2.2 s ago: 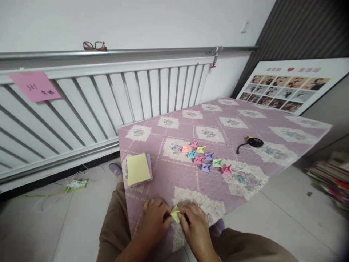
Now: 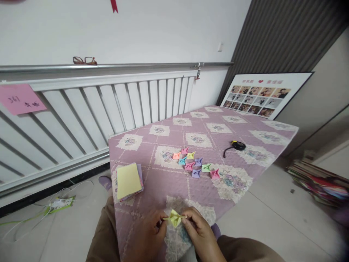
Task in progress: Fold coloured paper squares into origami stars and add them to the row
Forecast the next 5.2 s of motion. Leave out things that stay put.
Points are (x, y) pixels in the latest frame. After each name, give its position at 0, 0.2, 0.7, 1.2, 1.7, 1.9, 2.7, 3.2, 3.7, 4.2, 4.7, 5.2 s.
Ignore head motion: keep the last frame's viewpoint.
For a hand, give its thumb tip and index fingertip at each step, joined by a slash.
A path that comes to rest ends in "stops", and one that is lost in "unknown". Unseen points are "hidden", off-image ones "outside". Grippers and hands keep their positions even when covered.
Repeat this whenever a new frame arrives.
yellow folded origami piece: (174, 218) (181, 216) (207, 193) (208, 184) (207, 183) stops
yellow paper square: (128, 180) (128, 180) (128, 180) (128, 180) (128, 180) (128, 180) (128, 180) (128, 180) (129, 174) (127, 176) (158, 215) (165, 215)
left hand: (163, 220)/(168, 219) (170, 219)/(175, 221) (196, 195)/(198, 197) (201, 186)/(201, 188) (202, 187)/(201, 186) (201, 187)/(201, 185) (147, 214)/(152, 212) (132, 191)/(135, 184) (131, 186)/(134, 186) (124, 187)/(128, 188) (157, 247)/(156, 229) (150, 227)/(153, 228)
right hand: (183, 216)/(182, 222) (190, 212)/(189, 219) (229, 201)/(226, 202) (227, 198)/(223, 198) stops

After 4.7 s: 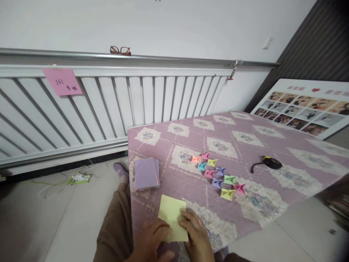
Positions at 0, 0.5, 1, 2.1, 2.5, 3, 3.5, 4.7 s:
left hand: (171, 251)/(170, 231) (163, 227)/(166, 229) (166, 220)/(164, 226) (165, 229)/(173, 220) (166, 226)/(169, 223) (167, 228)/(170, 223) (165, 227)/(169, 221) (164, 223)/(165, 227)
right hand: (188, 231)/(178, 224) (192, 234)/(189, 228) (190, 224)/(193, 231) (177, 235)/(173, 224) (178, 233)/(175, 224) (180, 230)/(176, 228) (179, 229)/(176, 225) (182, 230)/(181, 233)

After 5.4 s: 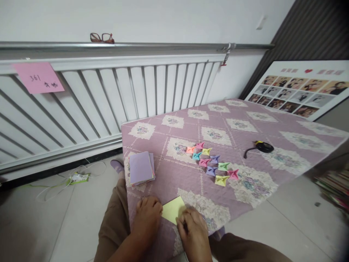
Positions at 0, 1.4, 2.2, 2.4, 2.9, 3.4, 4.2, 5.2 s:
yellow paper square: (173, 209) (171, 218) (175, 209) (175, 207) (175, 206) (175, 205) (175, 205) (176, 212)
left hand: (159, 210)/(162, 213) (162, 206)/(166, 202) (174, 232)/(173, 222) (173, 226)/(173, 222) (165, 212)/(166, 215) (164, 208)/(164, 213) (167, 207)/(167, 202) (167, 207)/(171, 204)
right hand: (181, 218)/(180, 221) (177, 213)/(174, 219) (181, 214)/(178, 215) (181, 224)/(176, 218) (180, 214)/(180, 218) (180, 211)/(183, 219) (183, 214)/(181, 215) (180, 211)/(180, 199)

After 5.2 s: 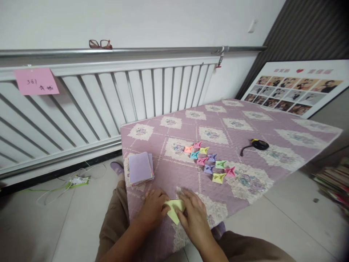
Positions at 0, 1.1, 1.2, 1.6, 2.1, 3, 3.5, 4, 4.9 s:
left hand: (166, 205)/(170, 202) (167, 206)/(168, 206) (167, 206)/(168, 207) (167, 206)/(167, 208) (165, 211)/(167, 211) (160, 216)/(166, 209) (164, 216)/(161, 212) (164, 212)/(161, 210) (160, 209)/(159, 211)
right hand: (179, 209)/(178, 197) (181, 204)/(178, 203) (182, 204)/(179, 203) (183, 203)/(182, 206) (184, 208)/(182, 210) (182, 220)/(175, 210) (182, 230)/(179, 207) (183, 221)/(179, 207) (184, 209)/(182, 211)

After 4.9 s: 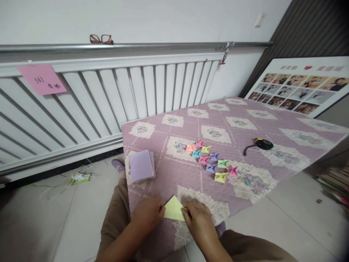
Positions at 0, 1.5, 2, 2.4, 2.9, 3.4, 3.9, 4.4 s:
left hand: (161, 207)/(160, 209) (168, 207)/(168, 209) (167, 206)/(168, 206) (172, 213)/(172, 213) (173, 218)/(174, 213) (172, 217)/(174, 212) (168, 218)/(173, 214) (153, 216)/(161, 213)
right hand: (186, 208)/(184, 209) (179, 208)/(180, 211) (179, 207)/(181, 211) (179, 206)/(183, 206) (185, 210)/(180, 206) (194, 224)/(183, 213) (179, 218)/(170, 208) (176, 219)/(170, 209)

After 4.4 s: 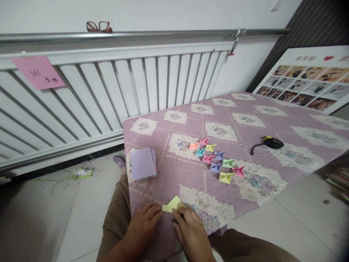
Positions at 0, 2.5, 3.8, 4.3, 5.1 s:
yellow paper square: (173, 205) (175, 211) (180, 222) (179, 222) (178, 217)
right hand: (179, 220)/(172, 210) (177, 210)/(180, 209) (180, 212)/(184, 214) (180, 212)/(183, 217) (179, 209)/(182, 217)

